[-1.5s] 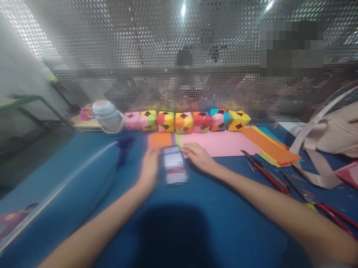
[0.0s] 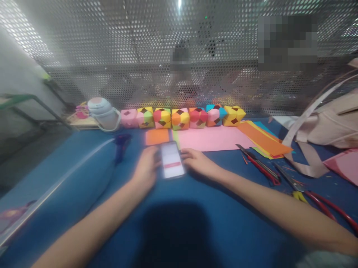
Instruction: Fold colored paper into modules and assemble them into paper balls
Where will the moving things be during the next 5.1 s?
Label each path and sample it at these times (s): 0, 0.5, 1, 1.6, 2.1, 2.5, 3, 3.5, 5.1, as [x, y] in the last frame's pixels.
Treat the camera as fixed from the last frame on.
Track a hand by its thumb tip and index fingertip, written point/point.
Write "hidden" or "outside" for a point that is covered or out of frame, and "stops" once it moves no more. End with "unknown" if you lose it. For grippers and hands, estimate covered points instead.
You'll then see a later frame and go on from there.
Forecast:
smartphone: [172, 160] [170, 157] [164, 158] [157, 159] [157, 158] [158, 160] [156, 162] [155, 161] hidden
left hand: [158, 150]/[158, 148] [164, 151]/[167, 150] unknown
right hand: [184, 163]/[177, 152] [182, 158]/[179, 153] [173, 160]/[173, 157] [165, 158]/[164, 160] [168, 159]/[165, 161] [168, 161]/[164, 161] [168, 162]/[164, 163] [166, 163]/[163, 165] [165, 164]/[162, 170]

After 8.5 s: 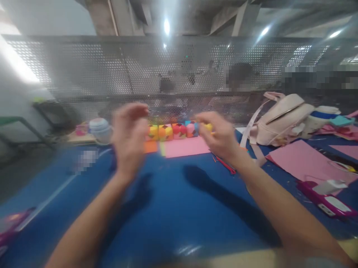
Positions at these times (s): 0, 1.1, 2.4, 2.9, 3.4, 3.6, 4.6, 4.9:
orange-topped stack of paper strips: [225, 143] [225, 143] [224, 143] [226, 138] [213, 128] [185, 148] [180, 155] [183, 155]
left hand: [142, 121]/[141, 106] [171, 154]/[170, 155] [171, 154]/[170, 153] [172, 154]/[170, 154] [173, 148]/[170, 138] [172, 150]/[170, 136] [166, 154]/[165, 147] [166, 155]/[165, 147]
right hand: [197, 128]/[192, 123] [222, 142]/[224, 139] [226, 139]/[229, 140] [225, 131]/[229, 130] [218, 123]/[214, 120] [192, 145]/[181, 141] [183, 157]/[182, 151] [196, 159]/[190, 148]

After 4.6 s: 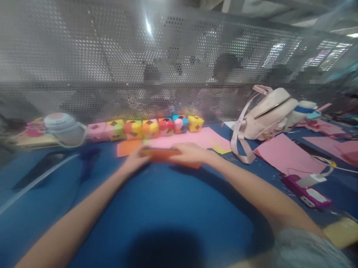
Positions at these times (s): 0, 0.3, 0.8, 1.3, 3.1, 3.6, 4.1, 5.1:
orange-topped stack of paper strips: [168, 156] [172, 156] [170, 151] [169, 158] [165, 157] [167, 163] [171, 169] [171, 164]
pink-topped stack of paper strips: [216, 139] [216, 139] [216, 139] [216, 139] [226, 122] [207, 118] [182, 150] [182, 157]
left hand: [152, 157]/[151, 148] [152, 157]/[151, 147] [156, 156]/[156, 150] [155, 162]/[155, 158] [153, 159]/[150, 158] [154, 161]/[153, 160] [158, 162]/[157, 162] [157, 163]/[157, 160]
right hand: [172, 159]/[171, 152] [186, 160]/[179, 148] [181, 153]/[181, 146] [181, 159]/[182, 154] [227, 123]/[229, 121] [215, 123]/[207, 121] [187, 146]/[184, 147] [200, 157]/[192, 153]

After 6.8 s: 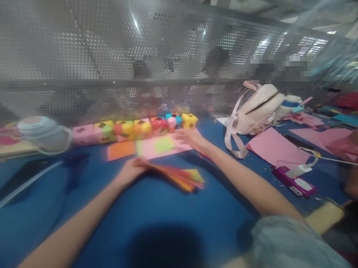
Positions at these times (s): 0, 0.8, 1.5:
orange-topped stack of paper strips: [171, 176] [165, 160] [164, 157]
left hand: [151, 167]/[148, 167] [151, 162]/[149, 156] [145, 163]/[143, 160]
right hand: [181, 130]/[174, 133] [182, 167]/[180, 157] [183, 160]/[180, 156]

